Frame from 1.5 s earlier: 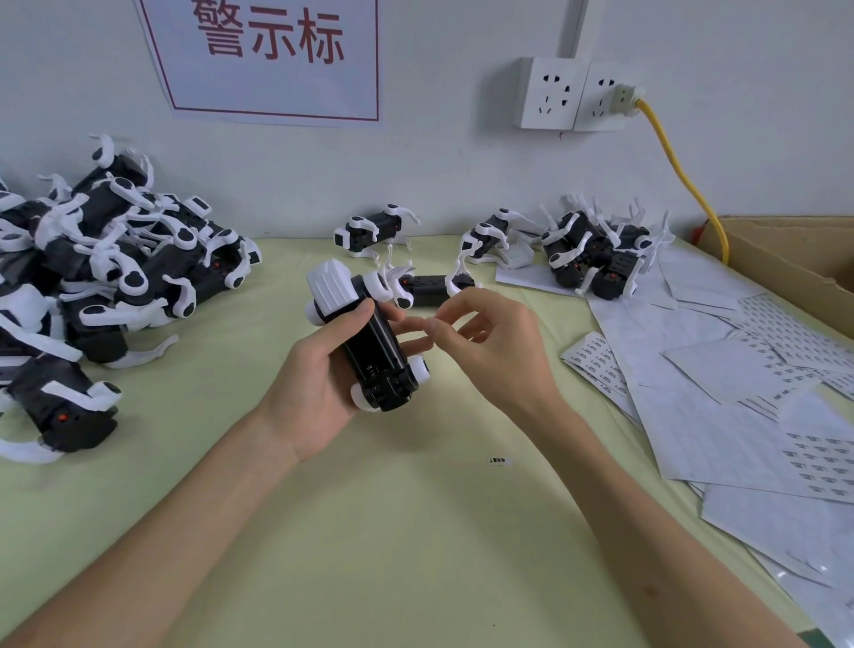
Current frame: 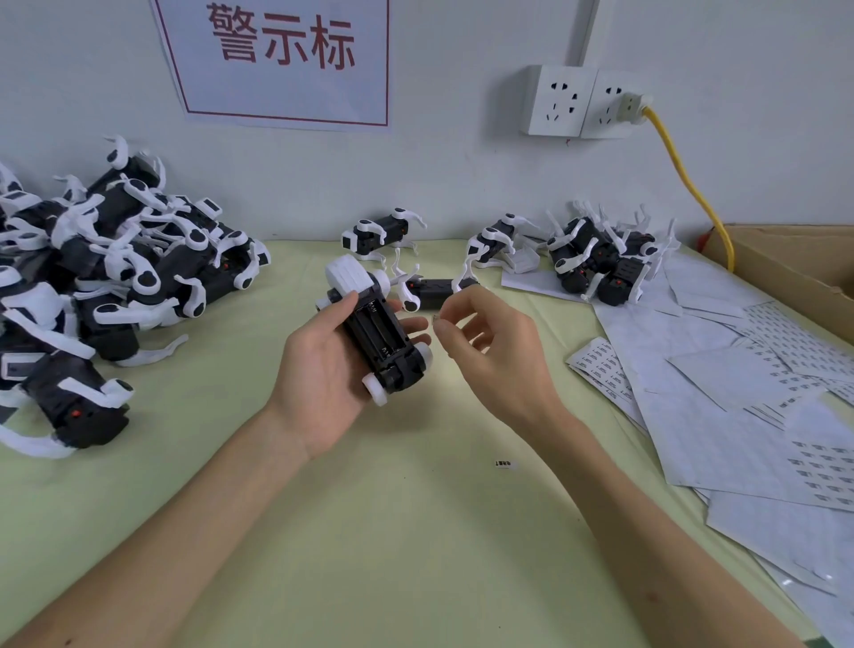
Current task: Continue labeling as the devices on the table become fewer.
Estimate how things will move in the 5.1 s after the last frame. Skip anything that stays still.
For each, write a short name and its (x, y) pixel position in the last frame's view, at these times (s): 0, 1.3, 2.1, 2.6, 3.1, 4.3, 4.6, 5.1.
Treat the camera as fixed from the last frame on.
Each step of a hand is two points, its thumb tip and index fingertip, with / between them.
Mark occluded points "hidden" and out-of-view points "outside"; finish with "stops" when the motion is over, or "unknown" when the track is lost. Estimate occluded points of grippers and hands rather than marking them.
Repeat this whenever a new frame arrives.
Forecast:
black and white robot dog: (375, 334) (465, 277) (406, 341) (408, 349) (415, 351) (415, 352) (415, 352) (408, 354)
left hand: (359, 293)/(401, 303) (356, 318)/(382, 314) (401, 321)/(427, 309) (411, 331)/(423, 309) (422, 337)/(428, 312) (425, 341)/(426, 305) (422, 340)/(430, 305) (397, 337)/(435, 337)
right hand: (438, 323)/(438, 323) (521, 269)/(495, 263) (445, 308)/(447, 322) (439, 316)/(440, 331) (437, 320)/(439, 334) (441, 324)/(446, 336) (436, 325)/(450, 338) (435, 325)/(433, 348)

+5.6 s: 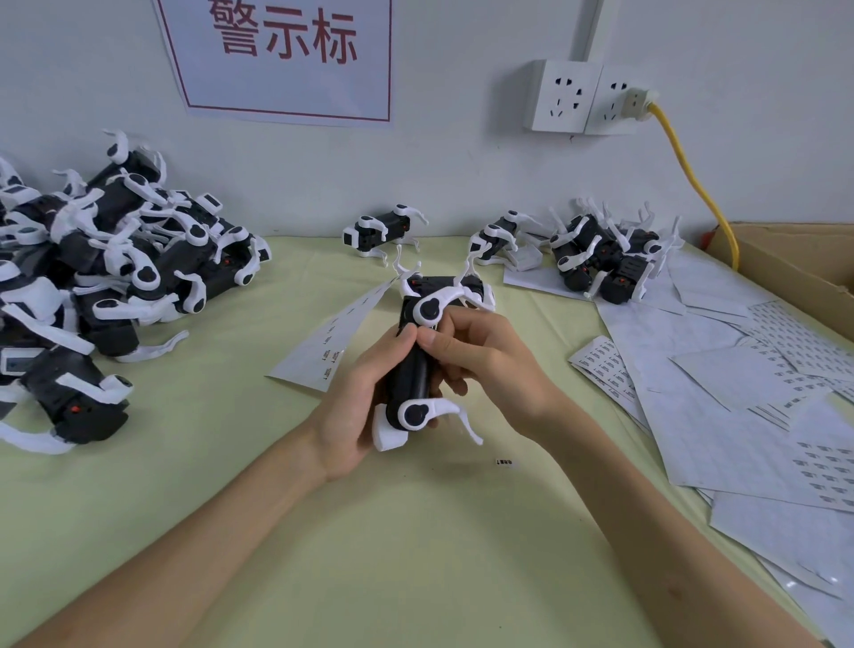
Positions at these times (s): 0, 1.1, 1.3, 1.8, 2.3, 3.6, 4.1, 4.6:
black and white robot dog: (411, 367) (391, 360) (388, 360) (413, 382) (446, 375) hidden hidden hidden
white sticker sheet: (324, 345) (324, 345) (324, 345) (324, 345) (324, 345) (371, 327) (391, 306) (383, 309)
left hand: (418, 321)/(458, 338) (411, 316)/(441, 339) (399, 316)/(430, 328) (434, 363)/(484, 368) (430, 349)/(459, 350) (352, 350)/(332, 343) (374, 297)/(386, 298) (400, 332)/(418, 319)
right hand: (416, 336)/(453, 362) (421, 365)/(445, 368) (444, 332)/(464, 345) (492, 277)/(454, 310) (472, 334)/(453, 350) (472, 327)/(459, 324) (432, 353)/(430, 312) (431, 341)/(427, 320)

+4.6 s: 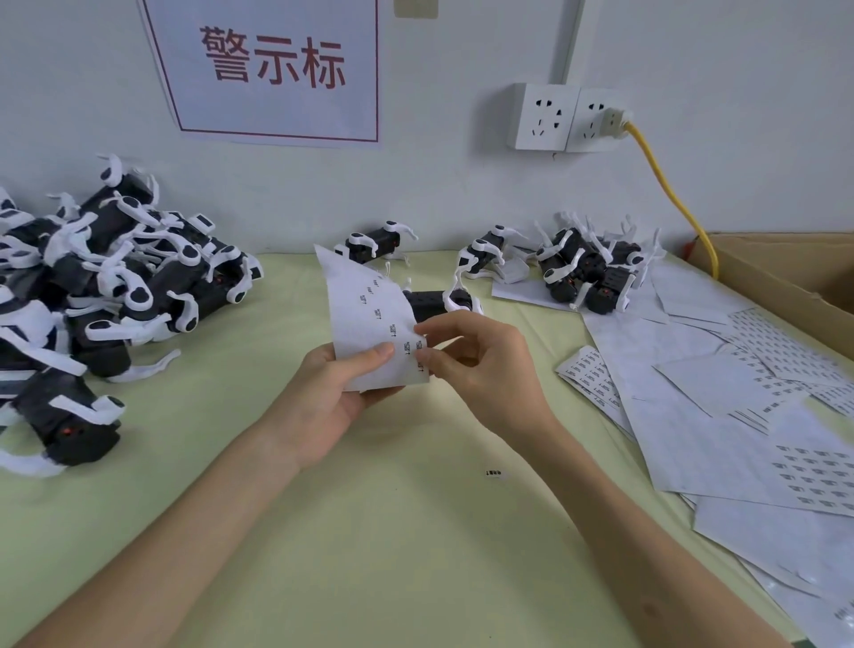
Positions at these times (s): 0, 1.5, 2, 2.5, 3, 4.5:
white sticker sheet: (372, 325) (371, 354) (363, 364) (395, 394) stops
small white label sticker: hidden (405, 368) (420, 346) (402, 333) hidden hidden
left hand: (389, 347)/(407, 334) (386, 355)/(390, 344) (359, 353)/(319, 304) (398, 343)/(404, 338) (381, 338)/(385, 345) (398, 385)/(387, 343)
right hand: (420, 355)/(416, 335) (414, 377)/(413, 371) (421, 356)/(425, 336) (417, 367)/(407, 329) (414, 356)/(412, 349) (441, 317)/(475, 266)

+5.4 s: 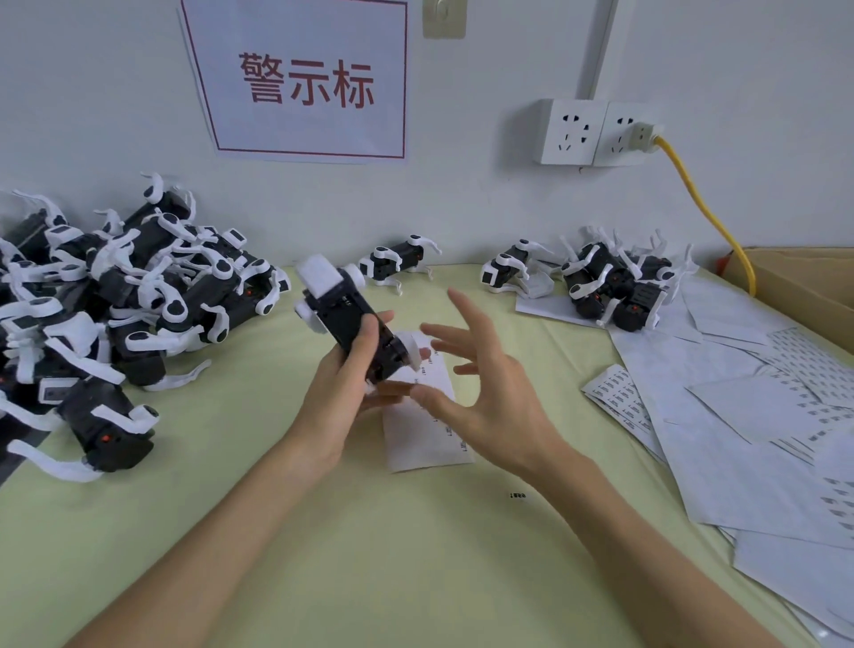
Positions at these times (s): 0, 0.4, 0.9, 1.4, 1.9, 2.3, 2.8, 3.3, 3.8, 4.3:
black and white robot dog: (354, 325) (391, 341) (423, 321) (463, 315) (414, 401) (420, 403) (402, 370) (420, 372) (426, 377) (426, 378)
small white label sticker: hidden hidden hidden hidden (458, 305) (461, 306) (466, 330) (443, 349) stops
left hand: (375, 306)/(400, 314) (374, 321)/(451, 334) (400, 332)/(435, 352) (339, 317)/(364, 332) (435, 365)/(449, 405) (439, 371)/(455, 403) (395, 338)/(430, 349) (411, 350)/(419, 330) (421, 356)/(418, 329) (425, 358)/(417, 331)
right hand: (414, 392)/(450, 292) (401, 404)/(437, 288) (426, 375)/(467, 288) (502, 328)/(500, 288) (459, 336)/(456, 316) (461, 334)/(460, 315) (473, 336)/(471, 342) (445, 344)/(447, 357) stops

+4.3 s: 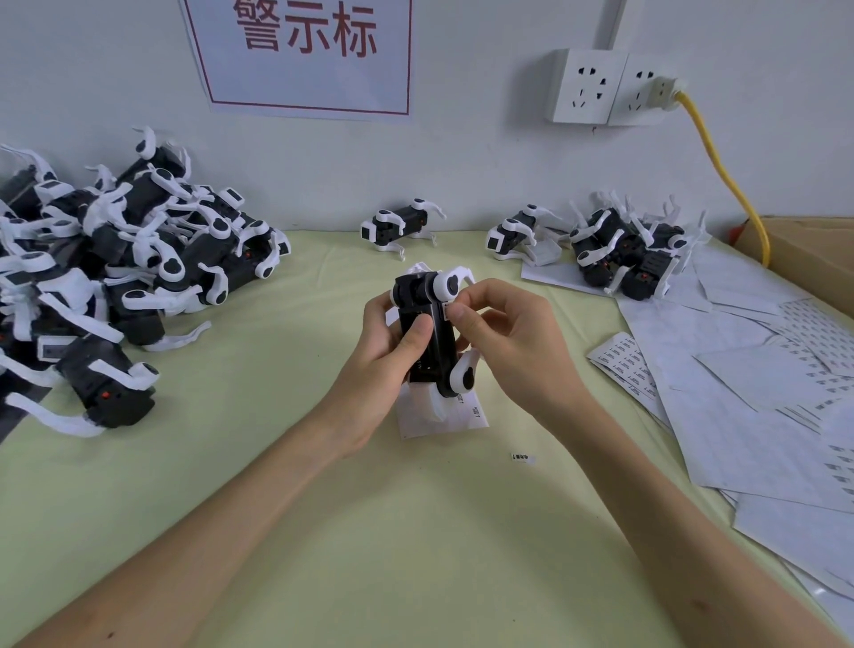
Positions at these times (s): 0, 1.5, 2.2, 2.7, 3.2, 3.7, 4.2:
black and white robot dog: (430, 338) (428, 338) (436, 359) (434, 364) (425, 370) stops
small white label sticker: (446, 310) (442, 306) (441, 322) (441, 333) (437, 336) (433, 338) (429, 340)
left hand: (429, 317)/(421, 292) (416, 305)/(440, 299) (447, 321)/(463, 337) (448, 341)/(469, 338) (432, 346)/(457, 346) (434, 341)/(454, 344) (427, 353)/(456, 344)
right hand: (452, 304)/(453, 319) (504, 274)/(504, 277) (494, 280)/(486, 318) (490, 285)/(484, 322) (481, 293)/(476, 327) (480, 297)/(475, 327) (476, 298)/(473, 330)

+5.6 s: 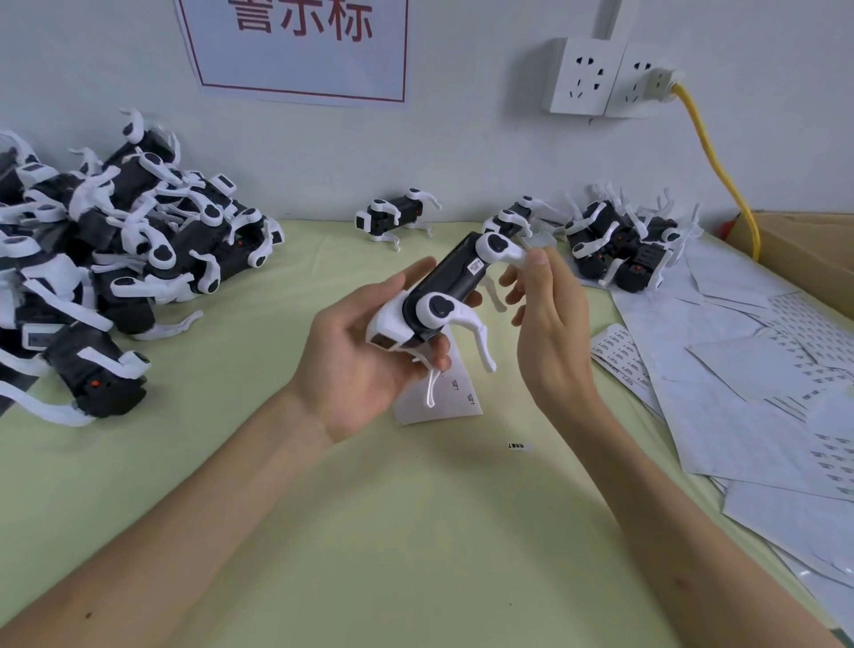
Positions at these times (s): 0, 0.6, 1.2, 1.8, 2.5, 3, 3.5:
black and white robot dog: (443, 287) (435, 322) (431, 302) (446, 290) (447, 289) (435, 297) (566, 256)
small white label sticker: (475, 266) (469, 307) (462, 307) (477, 290) (475, 292) hidden hidden
left hand: (418, 286)/(447, 273) (402, 283)/(473, 323) (361, 262)/(415, 311) (376, 258)/(427, 291) (444, 342)/(408, 277) (430, 301)/(376, 260) (421, 364)/(421, 335)
right hand: (538, 251)/(506, 289) (486, 265)/(448, 280) (471, 302)/(480, 298) (487, 268)/(475, 290) (488, 269)/(477, 283) (460, 299)/(458, 305) (590, 242)/(562, 257)

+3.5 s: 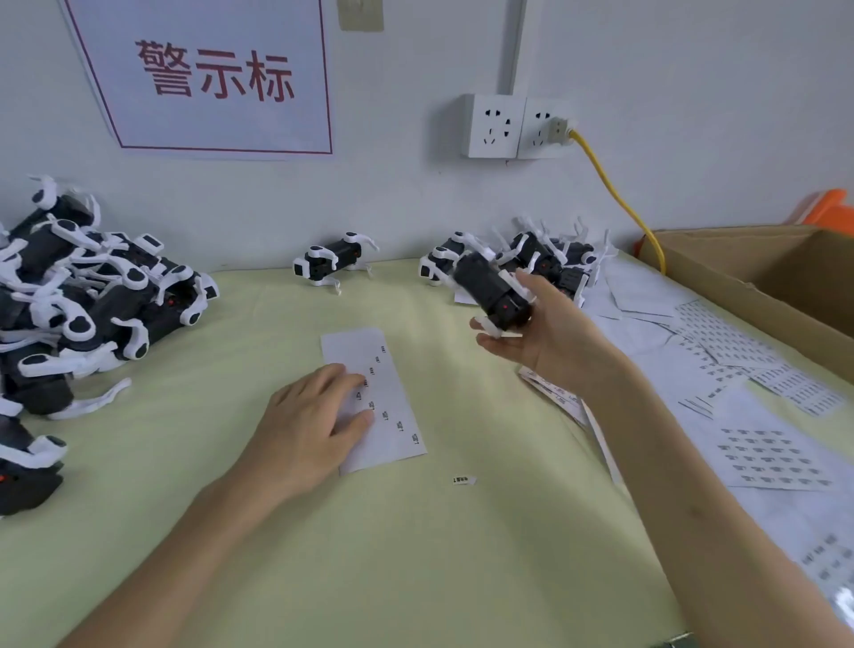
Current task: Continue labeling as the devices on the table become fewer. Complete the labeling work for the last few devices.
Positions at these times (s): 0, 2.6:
bunch of black and white robot dogs: (80, 301) (266, 293)
left hand: (366, 408)/(364, 378) (359, 383)/(373, 368)
right hand: (510, 277)/(488, 291) (279, 302)/(281, 277)

